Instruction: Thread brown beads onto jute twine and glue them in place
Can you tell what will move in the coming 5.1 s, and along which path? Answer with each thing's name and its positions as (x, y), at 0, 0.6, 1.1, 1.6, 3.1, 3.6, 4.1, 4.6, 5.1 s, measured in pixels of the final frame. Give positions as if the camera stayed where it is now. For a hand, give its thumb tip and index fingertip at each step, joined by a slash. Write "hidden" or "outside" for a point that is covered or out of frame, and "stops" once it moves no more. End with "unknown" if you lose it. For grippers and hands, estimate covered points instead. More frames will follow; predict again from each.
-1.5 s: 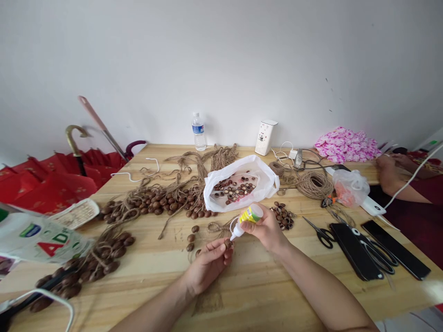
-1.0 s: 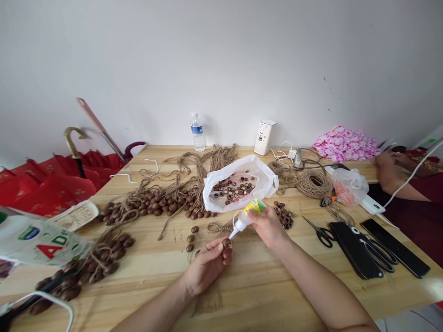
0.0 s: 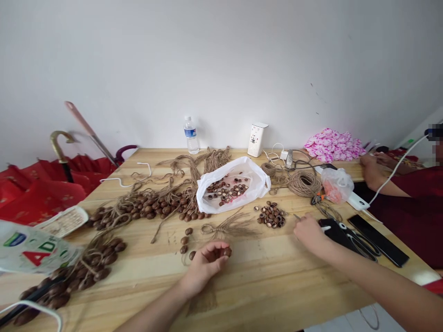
white glue bottle with yellow label: (292, 213) (314, 226) (303, 231) stops
left hand: (227, 257)/(228, 247) (227, 260)/(232, 251) (227, 261)/(232, 251) (228, 261)/(233, 250) (231, 260)/(231, 252) (229, 258)/(230, 251) (225, 249)/(229, 240) (219, 243)/(228, 240) (220, 245)/(227, 235)
right hand: (302, 228)/(301, 234) (286, 237)/(284, 241) unknown

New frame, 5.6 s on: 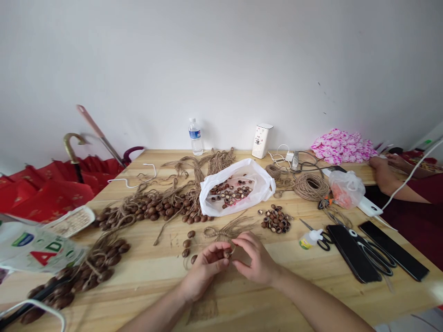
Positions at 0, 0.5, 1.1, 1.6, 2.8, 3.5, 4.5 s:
left hand: (228, 261)/(229, 247) (229, 263)/(229, 247) (228, 263)/(230, 248) (228, 261)/(231, 246) (232, 262)/(236, 254) (211, 254)/(214, 255) (208, 249)/(208, 235)
right hand: (237, 261)/(231, 243) (237, 260)/(231, 242) (237, 261)/(231, 243) (237, 260)/(231, 242) (234, 259)/(235, 257) (229, 229)/(222, 231) (272, 221)/(264, 216)

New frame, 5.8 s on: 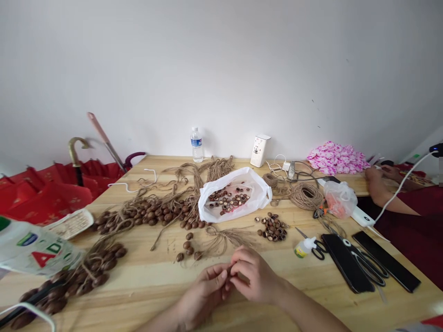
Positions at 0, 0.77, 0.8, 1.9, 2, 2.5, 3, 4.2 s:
white glue bottle with yellow label: (305, 247) (305, 247) (305, 247) (240, 252) (237, 251) (231, 239) (237, 233) (236, 235)
brown nutshell bead: (230, 270) (226, 269) (227, 269) (226, 266) (226, 266) (225, 264) (223, 260) (223, 260)
left hand: (229, 272)/(236, 274) (224, 274)/(229, 261) (224, 274)/(229, 261) (225, 269)/(229, 261) (224, 269)/(229, 261) (222, 266)/(226, 257) (222, 263)/(225, 257) (221, 261)/(226, 257)
right hand: (234, 277)/(232, 280) (330, 236)/(344, 227) (322, 239)/(336, 228) (243, 261)/(233, 239) (238, 260)/(229, 239) (227, 248)/(230, 236) (233, 233)/(237, 230) (231, 236)/(234, 232)

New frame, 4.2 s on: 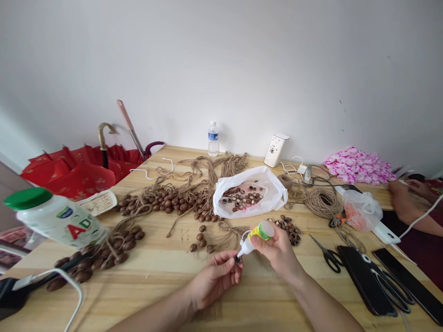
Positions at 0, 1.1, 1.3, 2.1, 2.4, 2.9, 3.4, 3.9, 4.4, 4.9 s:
right hand: (251, 237)/(252, 233) (250, 251)/(251, 238) (256, 241)/(257, 232) (256, 231)/(253, 227) (254, 233)/(253, 230) (254, 237)/(255, 233) (252, 240)/(256, 236) (253, 240)/(258, 237) (256, 230)/(253, 226) (255, 231)/(253, 227)

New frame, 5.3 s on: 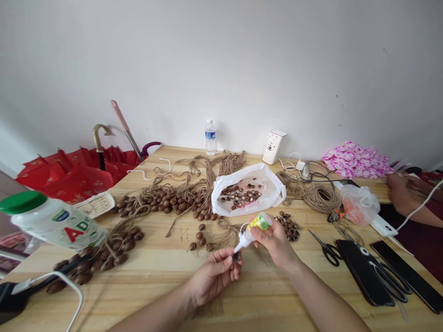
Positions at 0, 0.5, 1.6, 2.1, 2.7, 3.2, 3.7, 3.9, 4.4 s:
white glue bottle with yellow label: (255, 228) (257, 227) (258, 232) (259, 239) (257, 234) (255, 237) (257, 238) stops
right hand: (251, 228)/(251, 225) (253, 227)/(252, 224) (251, 235)/(252, 227) (252, 247)/(251, 235) (250, 240)/(250, 230) (250, 245)/(248, 234) (251, 245)/(250, 234) stops

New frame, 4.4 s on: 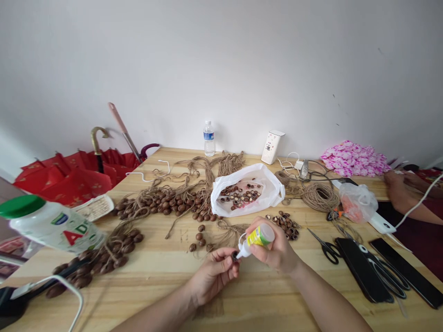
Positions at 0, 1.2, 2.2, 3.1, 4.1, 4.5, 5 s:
white glue bottle with yellow label: (258, 239) (257, 243) (258, 246) (261, 256) (260, 240) (259, 235) (258, 236)
right hand: (250, 248)/(248, 236) (251, 254)/(248, 240) (253, 260)/(248, 243) (260, 270)/(249, 254) (254, 250)/(252, 235) (253, 245)/(251, 232) (251, 245)/(251, 233)

